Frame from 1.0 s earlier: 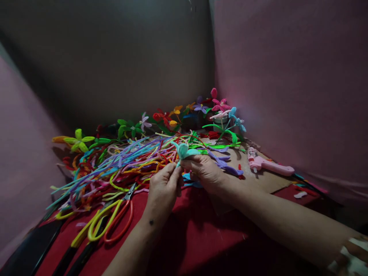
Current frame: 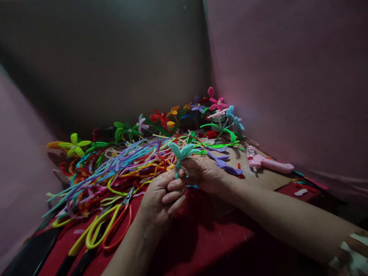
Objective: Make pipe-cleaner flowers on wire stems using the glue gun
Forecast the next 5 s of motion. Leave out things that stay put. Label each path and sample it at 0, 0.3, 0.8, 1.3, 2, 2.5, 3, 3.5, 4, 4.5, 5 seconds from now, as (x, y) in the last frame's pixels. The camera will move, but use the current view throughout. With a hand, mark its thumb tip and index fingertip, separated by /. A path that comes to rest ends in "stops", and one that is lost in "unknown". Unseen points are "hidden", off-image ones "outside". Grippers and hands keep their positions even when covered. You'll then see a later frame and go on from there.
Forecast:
left hand: (179, 172)/(183, 175) (186, 170)/(183, 172) (179, 169)/(176, 181) (180, 171)/(180, 175) (178, 171)/(179, 181) (179, 172)/(181, 176) (180, 172)/(180, 182) (182, 173)/(181, 182) (181, 168)/(178, 177) (183, 171)/(184, 178) (179, 168)/(179, 179)

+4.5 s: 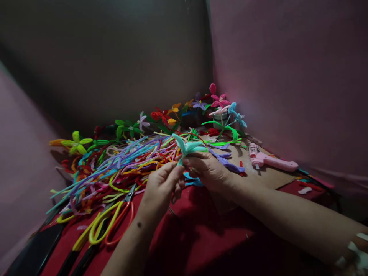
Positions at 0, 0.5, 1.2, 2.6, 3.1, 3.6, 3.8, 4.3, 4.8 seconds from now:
left hand: (184, 169)/(185, 175) (180, 165)/(180, 177) (181, 169)/(179, 181) (178, 168)/(177, 179) (179, 168)/(181, 174) (184, 169)/(183, 172) (179, 172)/(182, 175) (178, 165)/(181, 173) (183, 168)/(183, 178)
right hand: (184, 161)/(181, 162) (181, 162)/(180, 167) (180, 166)/(179, 166) (179, 170)/(173, 165) (183, 164)/(177, 166) (184, 161)/(185, 165) (182, 163)/(183, 167) (182, 164)/(179, 167) (184, 160)/(181, 164)

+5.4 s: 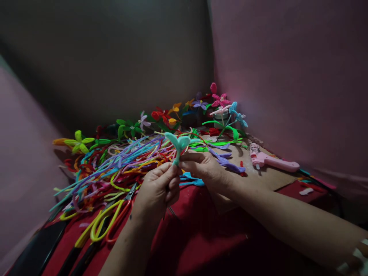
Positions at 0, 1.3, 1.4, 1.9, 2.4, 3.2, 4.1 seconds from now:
mint green pipe-cleaner flower on wire stem: (179, 146) (182, 147) (180, 151) (175, 166) (170, 173) (166, 184) (163, 185)
left hand: (177, 164)/(176, 176) (174, 161)/(181, 164) (177, 164)/(182, 166) (147, 155)/(151, 158) (186, 186)/(192, 194) (140, 220)/(137, 219) (175, 213)/(141, 163)
right hand: (180, 165)/(174, 163) (183, 162)/(180, 162) (182, 164)/(180, 172) (185, 169)/(179, 173) (182, 178)/(178, 181) (178, 187)/(173, 191) (175, 190)/(174, 196)

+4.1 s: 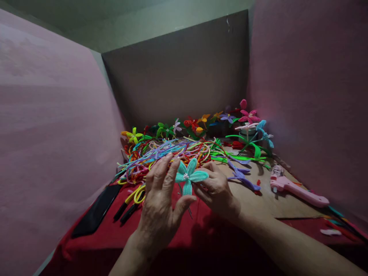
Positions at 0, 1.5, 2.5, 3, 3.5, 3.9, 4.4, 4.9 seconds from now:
mint green pipe-cleaner flower on wire stem: (187, 176) (190, 174) (202, 156) (208, 154) (204, 155) (205, 157) (200, 158) (202, 160)
left hand: (192, 195)/(178, 159) (187, 192)/(194, 182) (193, 175)/(191, 168) (199, 170)/(200, 174) (201, 165)/(199, 173) (199, 170)/(200, 179) (196, 170)/(192, 179) (195, 172)/(196, 180)
right hand: (193, 183)/(192, 187) (194, 184)/(192, 187) (201, 167)/(203, 173) (203, 163)/(202, 164) (200, 165)/(201, 169) (199, 166)/(201, 170) (193, 171)/(192, 168) (197, 173)/(195, 174)

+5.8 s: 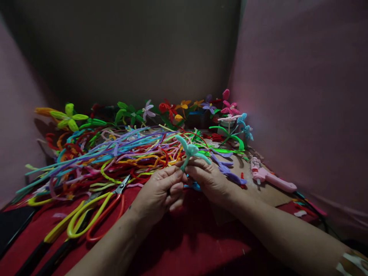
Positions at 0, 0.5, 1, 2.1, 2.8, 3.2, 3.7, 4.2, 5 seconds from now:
left hand: (184, 170)/(186, 180) (188, 179)/(187, 181) (187, 172)/(179, 182) (185, 171)/(184, 181) (181, 176)/(184, 178) (185, 169)/(185, 177) (187, 173)/(187, 184) (179, 175)/(183, 177) (184, 172)/(186, 179)
right hand: (187, 169)/(184, 173) (190, 167)/(188, 169) (190, 169)/(180, 170) (187, 170)/(178, 168) (187, 172)/(182, 170) (187, 170)/(177, 165) (188, 172)/(185, 173) (185, 176)/(182, 173) (189, 170)/(181, 166)

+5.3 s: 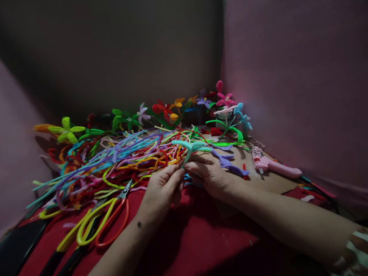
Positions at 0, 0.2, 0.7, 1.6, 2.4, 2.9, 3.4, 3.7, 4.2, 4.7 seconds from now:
left hand: (186, 171)/(187, 180) (182, 175)/(184, 179) (180, 168)/(182, 175) (182, 171)/(182, 180) (185, 171)/(184, 177) (183, 166)/(184, 176) (185, 169)/(186, 177) (183, 175)/(186, 172) (185, 168)/(185, 173) (184, 171)/(185, 178)
right hand: (186, 166)/(189, 171) (183, 167)/(181, 170) (185, 167)/(178, 165) (184, 167)/(178, 166) (185, 166)/(186, 170) (185, 170)/(181, 169) (186, 168)/(183, 165) stops

